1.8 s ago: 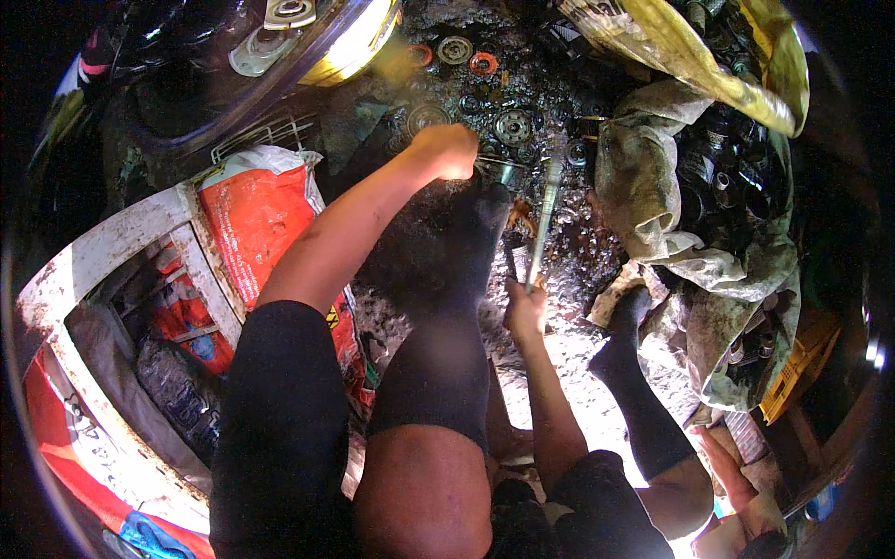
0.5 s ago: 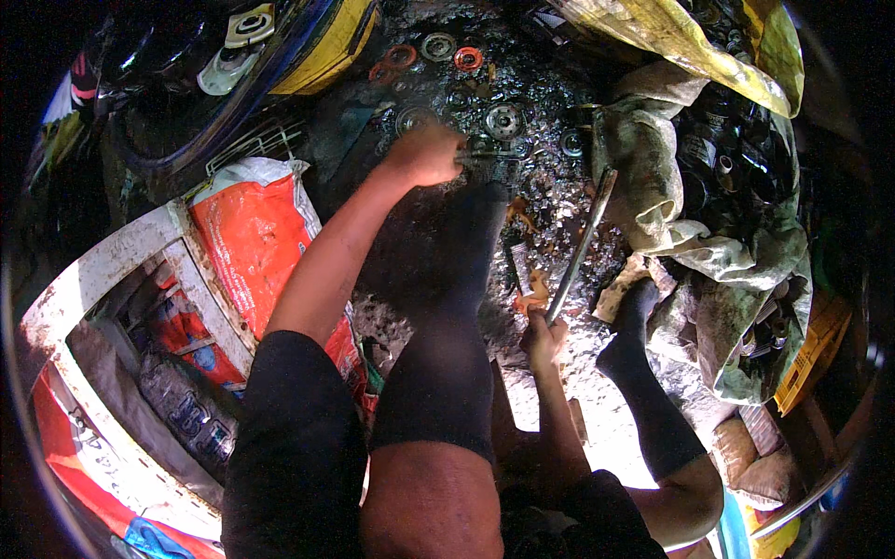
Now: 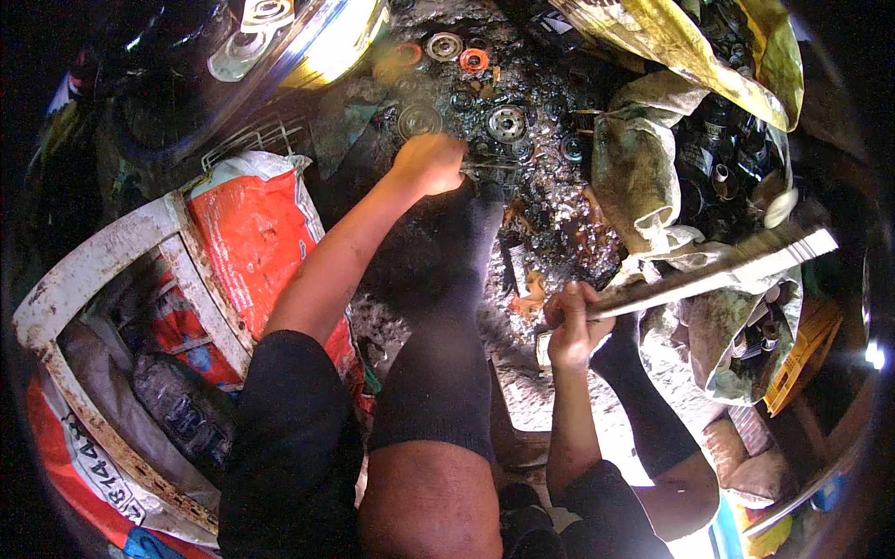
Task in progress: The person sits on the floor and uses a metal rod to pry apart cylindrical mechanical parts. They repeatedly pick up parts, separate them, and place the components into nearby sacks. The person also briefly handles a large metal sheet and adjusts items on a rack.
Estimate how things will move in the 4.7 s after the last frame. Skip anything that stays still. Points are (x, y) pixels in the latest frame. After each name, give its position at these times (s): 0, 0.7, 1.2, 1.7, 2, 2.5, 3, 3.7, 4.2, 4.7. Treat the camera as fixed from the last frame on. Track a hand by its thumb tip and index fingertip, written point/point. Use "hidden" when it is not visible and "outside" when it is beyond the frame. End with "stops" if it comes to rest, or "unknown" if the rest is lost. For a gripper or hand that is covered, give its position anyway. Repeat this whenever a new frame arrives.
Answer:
metal rod hammer: (706, 278) (716, 411) (659, 327) (573, 243) (568, 243) (574, 244) (687, 385) (600, 224) (598, 251) (585, 235)
knife: (482, 165) (488, 159) (482, 157) (522, 148) (492, 146) (484, 169) (484, 160) (499, 124) (485, 149) (477, 171)
left hand: (453, 176)/(448, 161) (455, 168)/(451, 162) (446, 165)/(446, 159) (496, 168)/(486, 143) (477, 167)/(482, 139) (456, 182)/(458, 167) (451, 177)/(446, 168) (470, 160)/(457, 149) (477, 168)/(482, 141) (452, 185)/(455, 169)
right hand: (572, 282)/(568, 307) (602, 306)/(584, 314) (554, 281)/(545, 299) (539, 314)/(543, 329) (534, 311)/(538, 328) (531, 308)/(534, 323) (561, 285)/(552, 304) (553, 276)/(548, 296) (556, 312)/(560, 325) (542, 304)/(545, 310)

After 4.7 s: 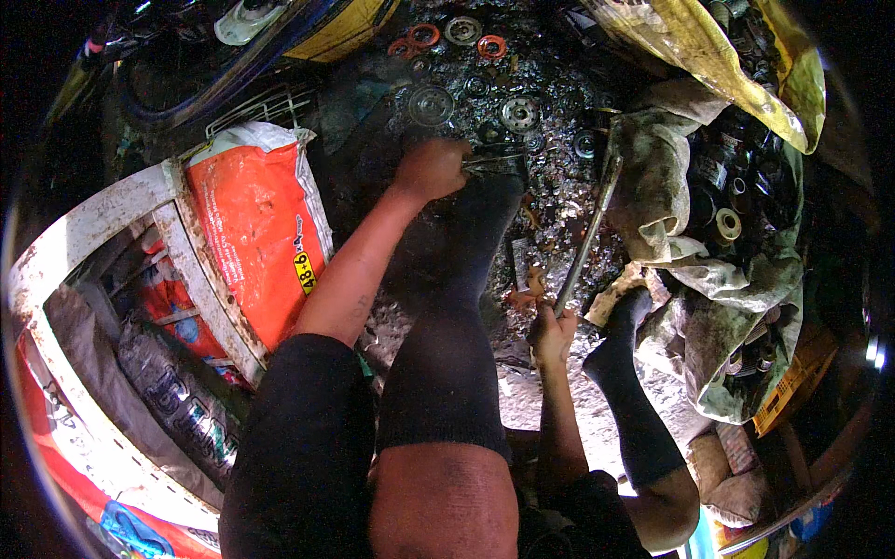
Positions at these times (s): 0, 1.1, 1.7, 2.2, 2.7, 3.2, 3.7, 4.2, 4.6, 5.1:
metal rod hammer: (590, 235) (591, 201) (583, 239) (628, 240) (628, 268) (604, 241) (587, 221) (566, 212) (567, 203) (604, 239)
knife: (485, 159) (517, 120) (492, 143) (487, 153) (488, 153) (517, 140) (490, 159) (483, 159) (486, 156) (446, 92)
left hand: (458, 171)/(463, 155) (481, 155)/(471, 145) (475, 151)/(465, 137) (457, 165)/(454, 152) (456, 165)/(452, 154) (495, 162)/(496, 139) (457, 169)/(453, 156) (456, 171)/(447, 161) (449, 165)/(442, 158) (455, 119)/(428, 102)
right hand: (540, 301)/(542, 308) (550, 279)/(552, 294) (542, 306)/(547, 319) (545, 289)/(544, 303) (532, 268)/(527, 283) (556, 298)/(558, 315) (534, 281)/(530, 294) (533, 265)/(534, 279) (543, 262)/(548, 283) (582, 299)/(583, 318)

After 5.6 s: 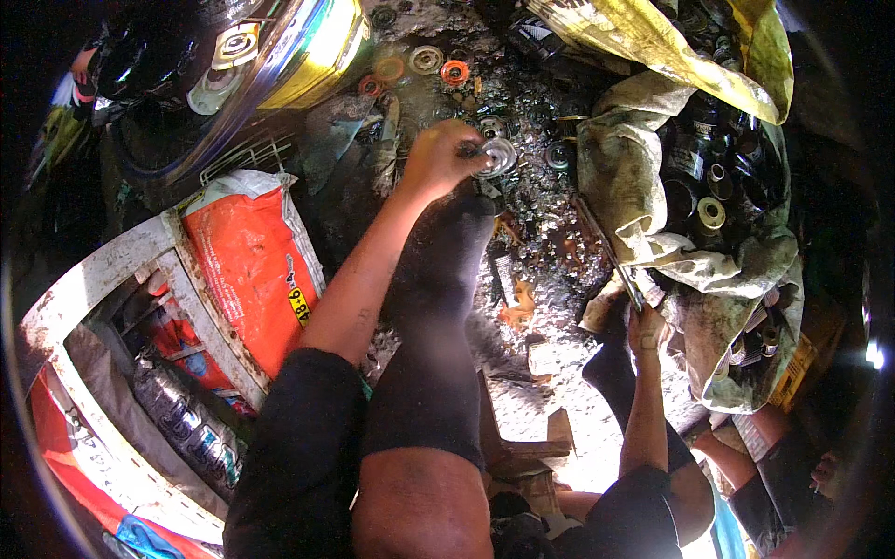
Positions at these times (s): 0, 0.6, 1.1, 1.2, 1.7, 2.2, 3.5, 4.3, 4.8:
black oil filter canister: (484, 186) (484, 186) (484, 186) (484, 186) (484, 186) hidden (672, 281) (620, 334) (641, 364)
round filter base plate: (495, 157) (487, 159) (474, 161) (462, 157) (471, 158) hidden hidden hidden hidden
thin metal filter end cap: hidden hidden hidden hidden hidden hidden (719, 518) (686, 526) hidden
pleated filter element: hidden hidden hidden hidden hidden hidden (720, 476) (685, 497) (670, 505)
left hand: (486, 163)/(469, 157) (480, 165)/(470, 149) (464, 158)/(457, 152) (452, 150)/(444, 156) (472, 159)/(483, 150) (489, 67)/(492, 56) (665, 533)/(708, 520) (696, 531)/(714, 520) outside/(702, 551)
right hand: (631, 306)/(636, 308) (632, 302)/(643, 301) (631, 309)/(645, 302) (630, 307)/(642, 302) (612, 307)/(620, 303) (587, 307)/(595, 303) (637, 514)/(759, 442) (616, 466)/(681, 434) (625, 524)/(706, 484)

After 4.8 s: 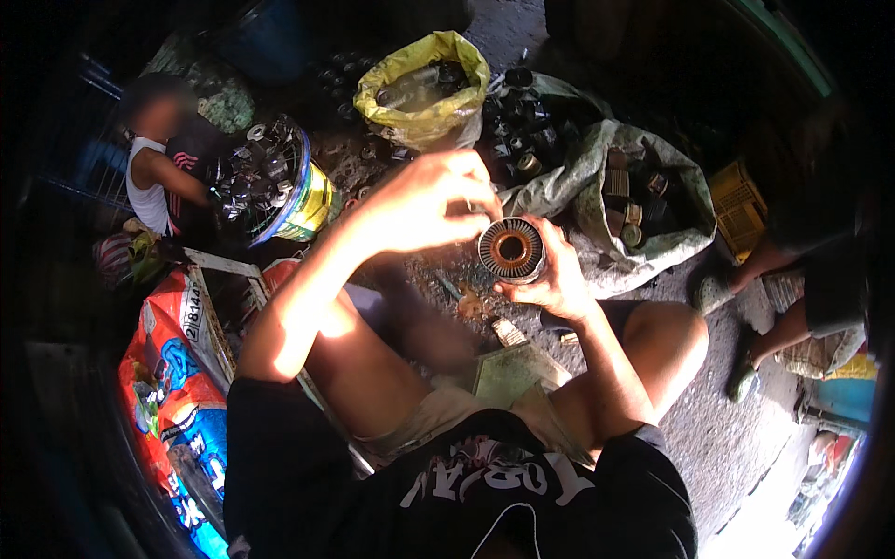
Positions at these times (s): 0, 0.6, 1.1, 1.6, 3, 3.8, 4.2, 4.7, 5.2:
black oil filter canister: (513, 252) (514, 263) (516, 258) (515, 254) (532, 245) (508, 251) (508, 264) (550, 241) (553, 254)
pleated filter element: (512, 249) (515, 268) (515, 263) (510, 256) (424, 174) (422, 187) (532, 209) hidden hidden
metal filter spring plate: hidden hidden hidden hidden (532, 252) (519, 260) (549, 267) (592, 239) (551, 243)
left hand: (478, 221)/(491, 205) (493, 298)/(494, 277) (501, 292)/(488, 277) (491, 280)/(492, 258) (381, 175)/(382, 183) (385, 200)/(382, 218) (503, 212)/(509, 219) (548, 195)/(556, 193) (391, 209)/(402, 206)
right hand: (501, 290)/(520, 216) (505, 312)/(515, 234) (514, 304)/(526, 232) (512, 297)/(524, 228) (516, 281)/(540, 217) (503, 290)/(530, 222) (527, 304)/(560, 228) (561, 272)/(606, 201) (525, 285)/(566, 213)

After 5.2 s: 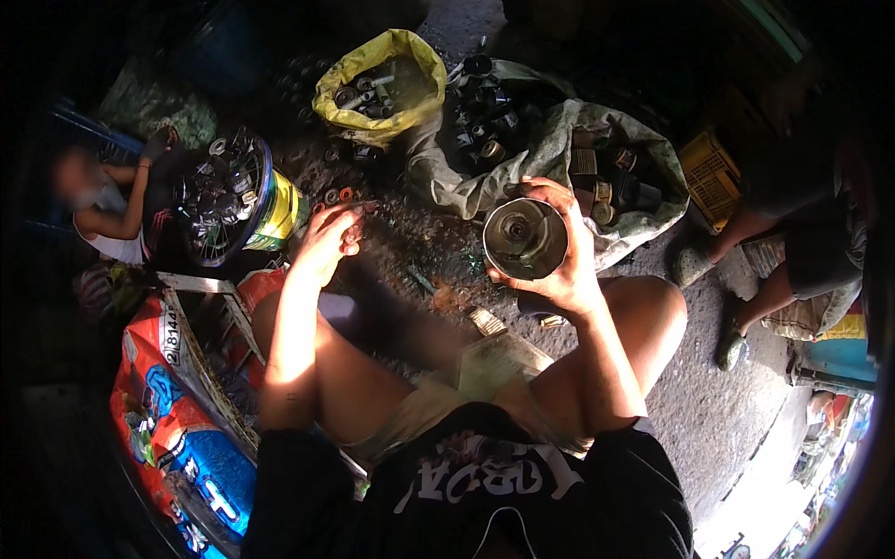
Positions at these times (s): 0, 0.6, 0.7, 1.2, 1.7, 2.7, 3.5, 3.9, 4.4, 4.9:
black oil filter canister: (526, 239) (509, 231) (503, 227) (508, 215) (519, 213) (532, 204) (531, 199) (540, 195) (488, 232) (449, 246)
metal filter spring plate: (517, 229) (502, 220) (501, 222) hidden hidden hidden (474, 199) hidden hidden hidden
left hand: (356, 210)/(368, 206) (384, 226)/(385, 222) (409, 234)/(406, 225) (488, 224)/(486, 211) (497, 224)/(492, 209) (504, 200)/(501, 199) (459, 203)/(457, 197) (436, 217)/(424, 224) (316, 149)/(330, 149) (243, 176)/(254, 166)
right hand: (495, 275)/(530, 197) (489, 264)/(513, 187) (494, 260)/(514, 184) (497, 246)/(513, 174) (510, 239)/(525, 176) (533, 219)/(534, 169) (529, 223)/(559, 163) (535, 222)/(566, 163) (484, 254)/(502, 200) (438, 270)/(465, 228)

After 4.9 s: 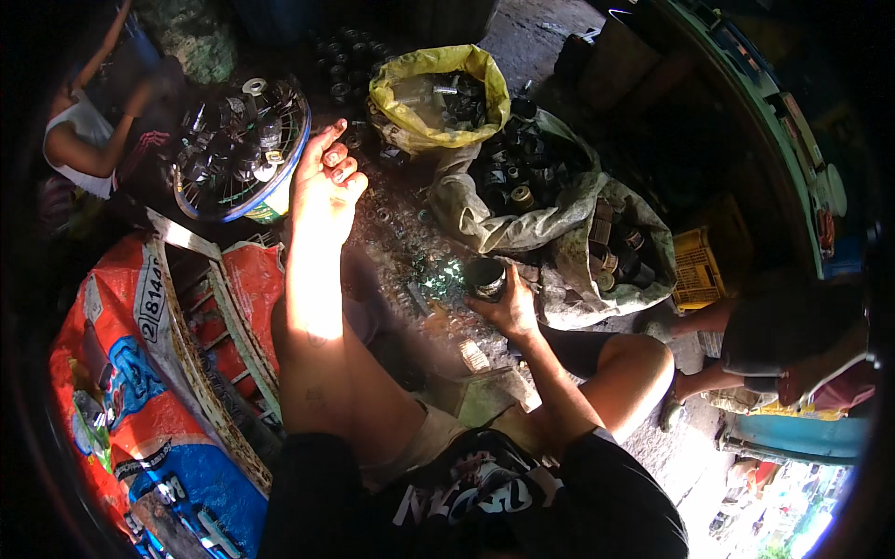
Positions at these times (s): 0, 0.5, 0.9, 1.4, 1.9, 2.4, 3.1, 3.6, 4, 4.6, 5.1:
grey-green sack of canisters: (517, 179) (517, 179) (515, 181) (519, 225) (517, 189) (527, 176) (526, 179) (529, 187) (533, 187) (534, 182) (529, 188)
left hand: (331, 131)/(345, 126) (431, 135)/(446, 143) (437, 184)/(433, 183) (452, 193)/(447, 183) (453, 169)/(446, 178) (449, 203)/(448, 206) (458, 190)/(461, 195) (412, 201)/(409, 212) (444, 173)/(426, 168) (486, 140)/(482, 139) (521, 106)/(516, 100)
right hand: (473, 299)/(504, 265) (498, 161)/(534, 169) (540, 125)/(545, 127) (532, 106)/(536, 108) (511, 161)/(514, 151) (603, 177)/(607, 178) (629, 169)/(630, 169) (636, 183)/(643, 186) (632, 177)/(645, 176) (614, 184)/(625, 179) (615, 190)/(627, 184)

